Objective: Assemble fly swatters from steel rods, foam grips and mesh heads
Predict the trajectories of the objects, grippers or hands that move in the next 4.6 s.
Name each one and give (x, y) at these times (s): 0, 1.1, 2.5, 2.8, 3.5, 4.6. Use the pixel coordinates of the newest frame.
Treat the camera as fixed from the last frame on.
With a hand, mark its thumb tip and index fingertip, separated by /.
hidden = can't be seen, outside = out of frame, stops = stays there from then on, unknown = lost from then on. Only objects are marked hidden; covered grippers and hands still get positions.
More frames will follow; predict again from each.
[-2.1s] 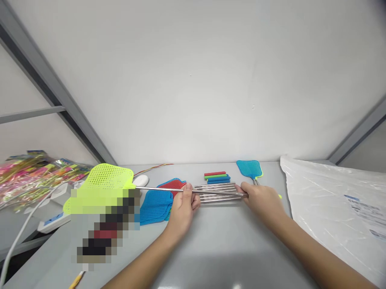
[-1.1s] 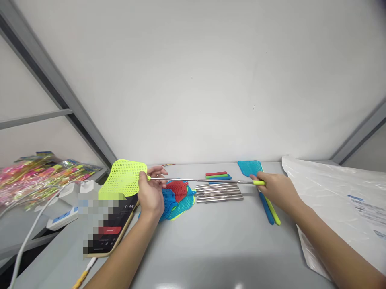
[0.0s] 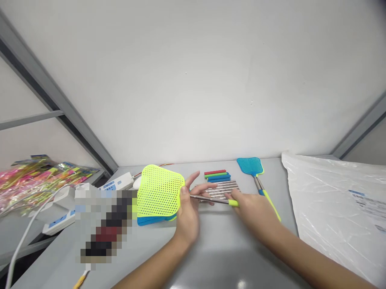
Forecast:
neon yellow fly swatter: (182, 195) (194, 184) (201, 183) (200, 178) (251, 172) (250, 176)
left hand: (182, 185)/(196, 173) (168, 175)/(169, 172) (160, 177)/(174, 164) (162, 177)/(173, 165) (206, 212)/(214, 215) (196, 193)/(198, 193)
right hand: (233, 195)/(238, 201) (226, 206)/(225, 205) (238, 198)/(226, 191) (241, 191)/(230, 185) (271, 196)/(264, 181) (219, 196)/(219, 197)

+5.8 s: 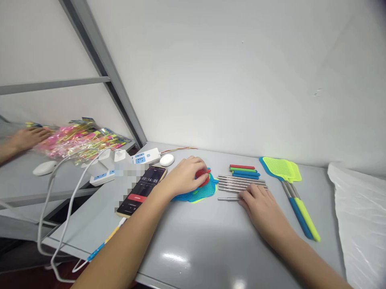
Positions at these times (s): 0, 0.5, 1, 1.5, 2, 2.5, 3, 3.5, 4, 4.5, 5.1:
telescopic steel rod: (239, 199) (246, 203) (273, 180) (266, 174) (267, 172) (266, 200) (327, 214) (320, 204) (310, 200) (290, 197) (286, 194)
blue foam grip: (246, 177) (246, 177) (246, 177) (246, 177) (245, 176) (233, 182) (240, 195) (248, 213) (243, 210) (240, 207) (237, 206)
left hand: (207, 175)/(207, 177) (228, 196)/(230, 195) (244, 215)/(241, 216) (243, 205)/(239, 182) (244, 208)/(240, 184) (231, 186)/(233, 170) (244, 192)/(249, 194) (255, 213)/(251, 223) (253, 208)/(248, 218) (250, 203)/(247, 214) (246, 199)/(244, 211)
right hand: (242, 199)/(242, 202) (243, 202)/(240, 204) (265, 181)/(264, 182) (260, 176)/(260, 178) (259, 175)/(260, 179) (242, 198)/(239, 199) (282, 188)/(262, 198) (308, 177)/(282, 187) (278, 179)/(262, 196) (290, 175)/(286, 168) (286, 173)/(277, 178)

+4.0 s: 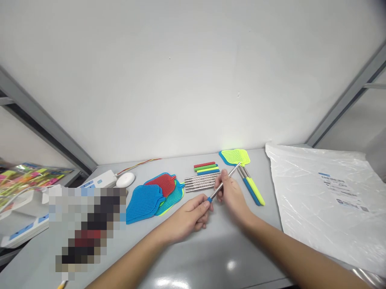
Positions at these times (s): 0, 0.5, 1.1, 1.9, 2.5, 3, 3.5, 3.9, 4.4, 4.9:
telescopic steel rod: (226, 181) (220, 182) (217, 180) (215, 182) (215, 191) (213, 189) (210, 192) (209, 196) (210, 201) (209, 201)
blue foam grip: (203, 206) (199, 205) (197, 205) (197, 206) (206, 214) (204, 212) (205, 215) (205, 217) hidden hidden
left hand: (211, 201)/(210, 211) (207, 198)/(208, 209) (204, 195)/(205, 206) (205, 195)/(206, 209) (214, 210)/(219, 211) (188, 192)/(198, 174) (214, 182)/(225, 193) (213, 190)/(222, 200) (213, 193)/(225, 194) (212, 194)/(225, 194)
right hand: (224, 169)/(218, 188) (230, 164)/(230, 159) (228, 163)/(226, 168) (222, 166)/(221, 173) (215, 189)/(210, 189) (211, 191)/(206, 195) (210, 196)/(200, 190) (207, 200)/(198, 202) (208, 200)/(197, 199) (208, 201)/(197, 198)

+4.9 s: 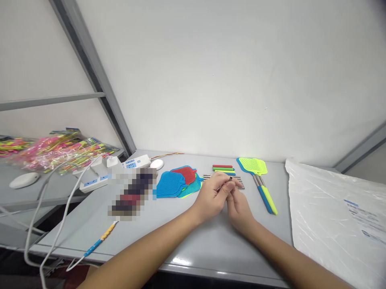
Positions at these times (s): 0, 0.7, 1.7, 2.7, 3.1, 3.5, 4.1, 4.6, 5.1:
telescopic steel rod: (229, 189) (199, 177) (200, 174) (200, 171) (205, 172) (214, 178) (213, 181) (214, 183) (198, 176)
left hand: (234, 182)/(244, 186) (186, 159)/(191, 165) (195, 161)/(200, 170) (196, 163)/(205, 173) (205, 165)/(213, 174) (216, 166)/(219, 178) (215, 169)/(217, 182) (215, 172)/(216, 184) (188, 161)/(198, 170)
right hand: (227, 190)/(217, 187) (214, 198)/(219, 205) (216, 201)/(226, 208) (213, 203)/(223, 213) (211, 202)/(214, 207) (212, 200)/(212, 203) (211, 199)/(206, 196) (211, 200)/(203, 194) (211, 197)/(210, 198)

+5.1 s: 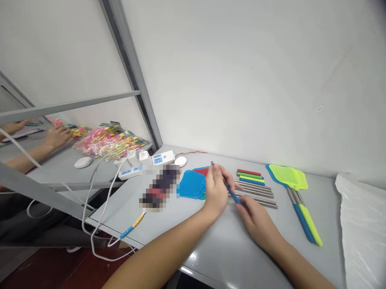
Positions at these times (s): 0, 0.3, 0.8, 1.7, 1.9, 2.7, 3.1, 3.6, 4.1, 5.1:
telescopic steel rod: (224, 181) (219, 179) (222, 179) (225, 178) (221, 180) (225, 195) (242, 199) (261, 197) stops
blue foam grip: (236, 199) (232, 197) (237, 198) (241, 198) (238, 202) (245, 200) (264, 196) (283, 193) stops
blue mesh swatter head: (192, 185) (192, 185) (192, 185) (192, 185) (192, 185) (196, 185) (199, 188) (216, 216) stops
left hand: (216, 166)/(226, 177) (208, 159)/(217, 169) (213, 160)/(220, 169) (216, 162)/(211, 167) (208, 174)/(204, 172) (207, 191)/(207, 174) (209, 173)/(205, 173) (232, 192)/(229, 198) (234, 191)/(231, 199) (231, 188)/(226, 194)
right hand: (236, 207)/(234, 206) (237, 210)/(241, 219) (243, 208)/(246, 218) (246, 210)/(256, 223) (244, 212)/(253, 225) (258, 204)/(256, 212) (282, 189)/(278, 204) (295, 184)/(303, 198) (294, 184)/(300, 196) (292, 185)/(302, 201)

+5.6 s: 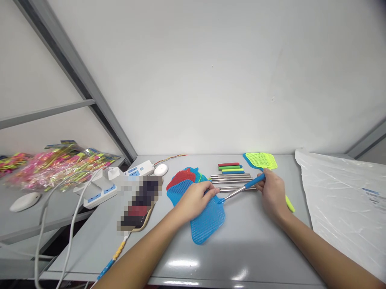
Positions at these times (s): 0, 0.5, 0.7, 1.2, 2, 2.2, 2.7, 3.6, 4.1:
telescopic steel rod: (240, 189) (248, 184) (239, 168) (207, 192) (212, 192) (211, 191) (214, 188) (195, 183) (199, 175)
blue foam grip: (256, 181) (264, 176) (257, 168) (221, 207) (223, 207) (223, 205) (223, 201) (219, 203) (223, 199)
blue mesh swatter head: (207, 219) (212, 211) (198, 169) (182, 160) (186, 161) (185, 159) (190, 153) (151, 146) (161, 137)
left hand: (219, 189)/(215, 197) (211, 182)/(218, 182) (189, 164)/(198, 162) (178, 157)/(185, 156) (193, 163)/(196, 164) (190, 161)/(195, 162) (207, 173)/(215, 176) (167, 155)/(173, 160) (198, 168)/(204, 175)
right hand: (265, 169)/(267, 183) (273, 163)/(275, 178) (270, 164)/(268, 175) (221, 212)/(214, 212) (222, 210)/(218, 215) (221, 208)/(217, 213) (220, 204)/(218, 212) (218, 205)/(230, 217) (222, 200)/(233, 213)

